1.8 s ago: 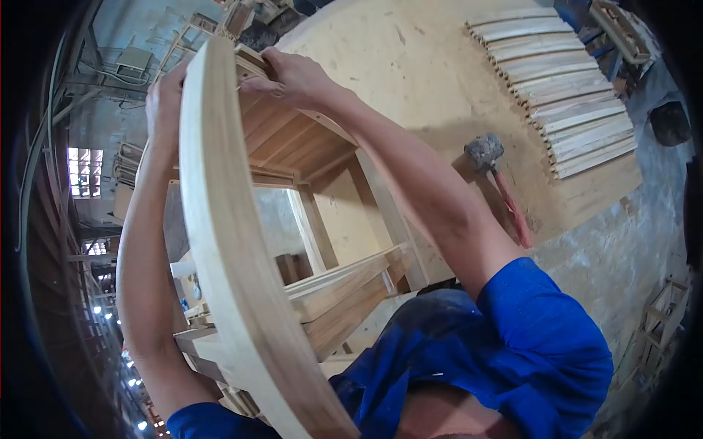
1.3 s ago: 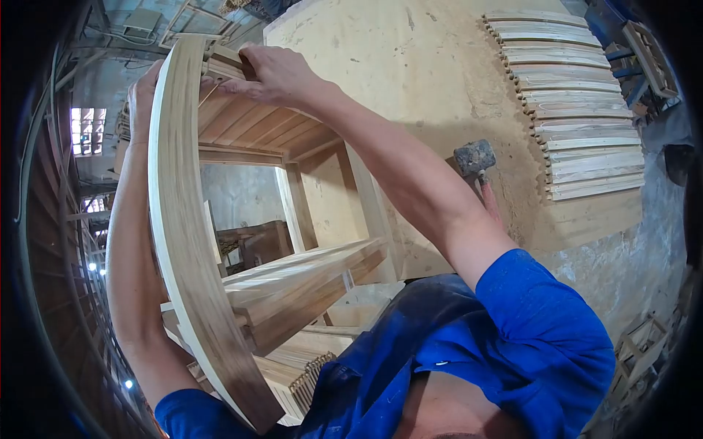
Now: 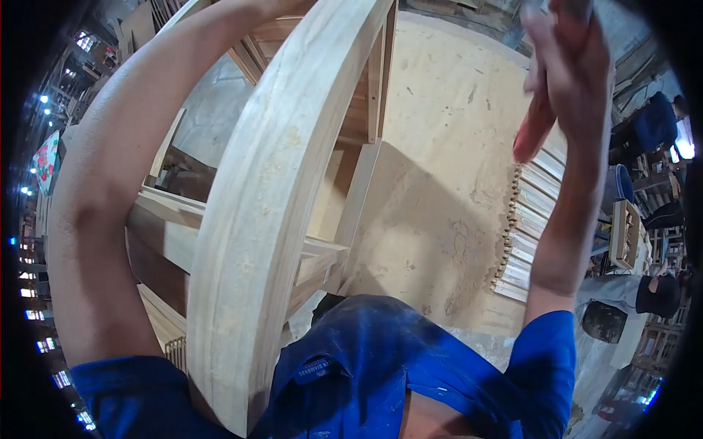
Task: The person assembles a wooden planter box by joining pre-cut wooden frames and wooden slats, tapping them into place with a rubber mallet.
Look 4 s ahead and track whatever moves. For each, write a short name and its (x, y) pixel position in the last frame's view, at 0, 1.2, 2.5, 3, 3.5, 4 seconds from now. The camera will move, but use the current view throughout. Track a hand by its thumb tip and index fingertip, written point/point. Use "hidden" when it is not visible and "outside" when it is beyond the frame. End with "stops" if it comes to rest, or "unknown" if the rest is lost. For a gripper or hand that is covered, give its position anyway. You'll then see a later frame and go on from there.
assembled wooden planter box: (275, 187) (203, 177) (289, 138) (197, 151) (202, 116) (244, 85)
rubber mallet with red handle: (560, 44) outside outside outside hidden (102, 28)
right hand: (533, 25)/(538, 11) (456, 14)/outside outside outside unknown

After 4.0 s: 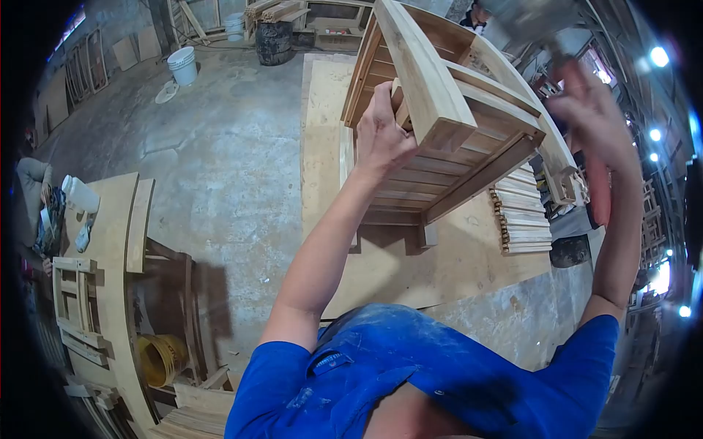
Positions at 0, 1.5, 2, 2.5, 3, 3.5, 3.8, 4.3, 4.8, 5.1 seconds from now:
assembled wooden planter box: (439, 126) (508, 144) (499, 134) (492, 120) (476, 120) (463, 117) (444, 123) (422, 133) (440, 88) (433, 76)
rubber mallet with red handle: (566, 77) (536, 193) (595, 156) (585, 129) (620, 93) (626, 65) (553, 20) (567, 99) (474, 223) (480, 221)
left hand: (434, 120)/(400, 84) (547, 115)/(517, 105) (544, 99)/(513, 99) (541, 102)/(515, 94) (539, 106)/(513, 89) (416, 204)/(388, 166) (394, 179)/(367, 145) (360, 167)/(347, 167) (417, 86)/(399, 84) (419, 77)/(404, 65)
right hand: (558, 98)/(557, 72) (534, 204)/(532, 204) (584, 122)/(582, 121) (586, 92)/(580, 82) (618, 53)/(622, 38) (607, 42)/(607, 26) (527, 11)/outside (560, 113)/(563, 107) (479, 237)/(484, 230) (481, 230)/(484, 223)

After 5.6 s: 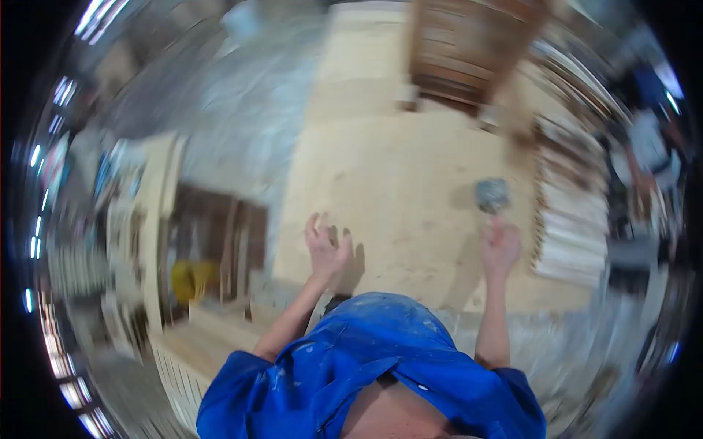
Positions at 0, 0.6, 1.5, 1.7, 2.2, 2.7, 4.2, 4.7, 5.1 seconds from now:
rubber mallet with red handle: (494, 217) (511, 246) stops
wooden side frame: hidden (116, 237) (116, 237) (116, 237) (116, 237) (116, 235) (124, 227) (163, 194) (338, 209)
wooden side frame: hidden (112, 257) (112, 257) (112, 257) (126, 251) (139, 249) (131, 245) (137, 239) (165, 188)
left hand: (349, 236)/(324, 212) (282, 266)/(279, 253) (169, 267)/(167, 263) (142, 254)/(138, 251) (123, 266)/(118, 274) (132, 265)/(129, 275) (133, 260)/(137, 263) (132, 240)/(138, 240) (146, 210)/(155, 209)
right hand: (485, 235)/(501, 228) (321, 207)/(329, 184) (271, 220)/(283, 203) (246, 215)/(254, 198) (142, 213)/(141, 191) (142, 222)/(145, 201) (145, 238)/(145, 215) (192, 234)/(204, 200) (367, 284)/(399, 265)

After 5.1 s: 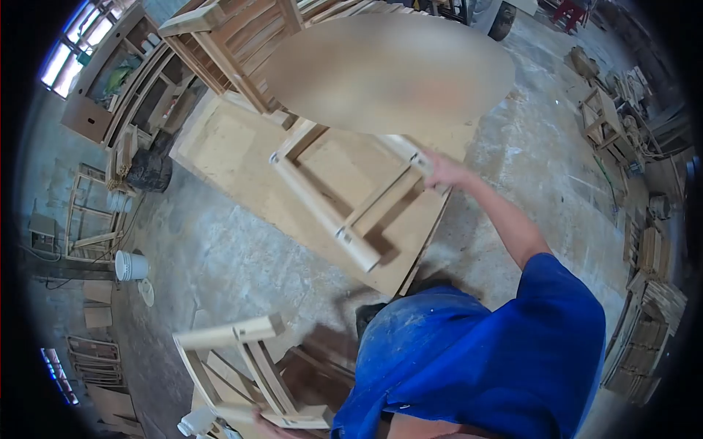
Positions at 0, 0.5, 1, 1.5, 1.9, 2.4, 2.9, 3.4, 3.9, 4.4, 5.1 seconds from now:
wooden side frame: (351, 192) (395, 159) (406, 143) (393, 122) stops
wooden side frame: (247, 373) (326, 226) (355, 205) (350, 208) stops
slatted wooden panel: outside outside outside outside outside (480, 432) outside (402, 386) (279, 109) (232, 131) (235, 128)
left hand: (261, 409)/(265, 402) (300, 254)/(266, 249) (333, 239)/(296, 235) (379, 350)/(344, 386) (477, 420)/outside (509, 402)/(506, 427) (495, 402)/(500, 420) (449, 423)/outside (180, 164)/(140, 201) (188, 154)/(187, 162) (186, 150)/(186, 161)
right hand: (427, 186)/(418, 157) (458, 145)/(463, 129) (468, 124)/(468, 112) (429, 152)/(420, 140) (384, 241)/(367, 233) (427, 368)/(415, 365) (440, 243)/(424, 238) (485, 199)/(437, 187) (337, 43)/(337, 60) (281, 76)/(288, 89) (275, 80)/(278, 91)

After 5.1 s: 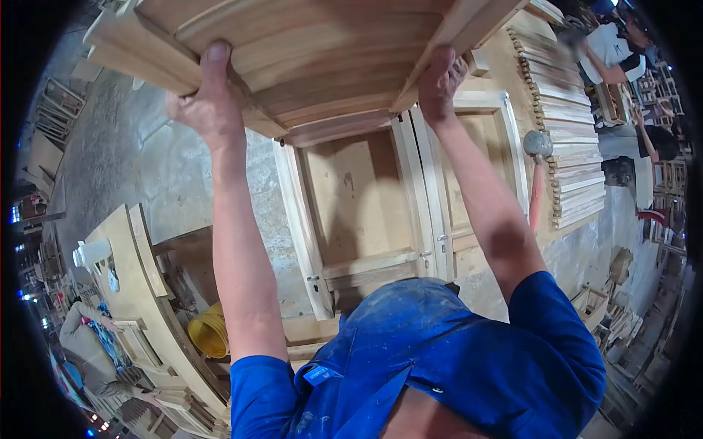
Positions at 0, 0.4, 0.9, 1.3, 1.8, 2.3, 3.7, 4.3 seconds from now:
rubber mallet with red handle: (538, 170) (538, 170) (540, 162) hidden (611, 111) hidden (476, 199) (476, 199)
slatted wooden panel: (324, 60) (318, 40) (335, 23) (327, 35) (323, 57) (319, 49) (318, 60) (318, 60)
wooden rail with tenons: hidden hidden hidden hidden hidden hidden (590, 227) (587, 246)
wooden rail with tenons: hidden hidden hidden hidden hidden hidden (591, 233) (590, 252)
left hand: (219, 40)/(212, 51) (215, 51)/(216, 57) (221, 33)/(214, 36) (222, 36)/(210, 38) (234, 50)/(217, 59) (236, 52)/(215, 61) (486, 265)/(478, 253) (567, 260)/(557, 258)
right hand: (441, 46)/(427, 55) (453, 80)/(459, 79) (536, 167)/(543, 164) unknown

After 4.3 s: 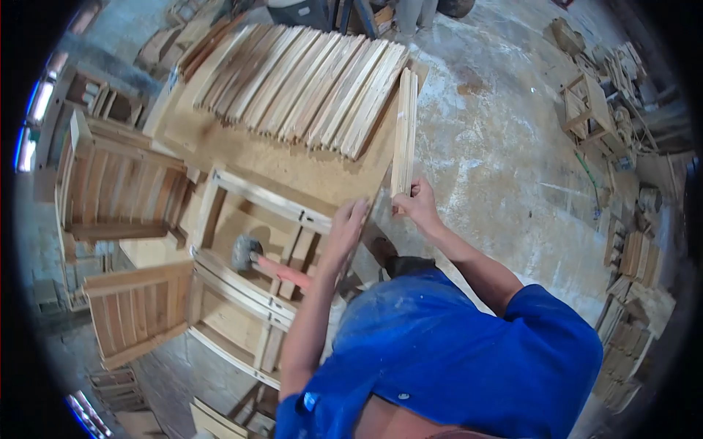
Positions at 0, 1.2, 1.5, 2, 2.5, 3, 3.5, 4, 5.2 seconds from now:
wooden rail with tenons: (401, 137) (229, 237) (170, 382) (158, 374) (141, 340) stops
wooden rail with tenons: (411, 137) (374, 216) (387, 196) (197, 242) (135, 268) (132, 262) (134, 265) (140, 275) (140, 275)
left hand: (363, 203)/(367, 205) (236, 279)/(235, 270) (163, 393)/(164, 393) (152, 385)/(156, 388) (135, 355)/(137, 359) (210, 358)/(211, 357) (176, 348)/(172, 350) (278, 404)/(281, 403) outside
right hand: (395, 198)/(404, 186) (425, 216)/(407, 207) (397, 195)/(393, 185) (232, 240)/(237, 225) (178, 279)/(176, 279) (179, 278)/(181, 274) (181, 279)/(181, 273) (261, 337)/(263, 331) (374, 334)/(372, 328)

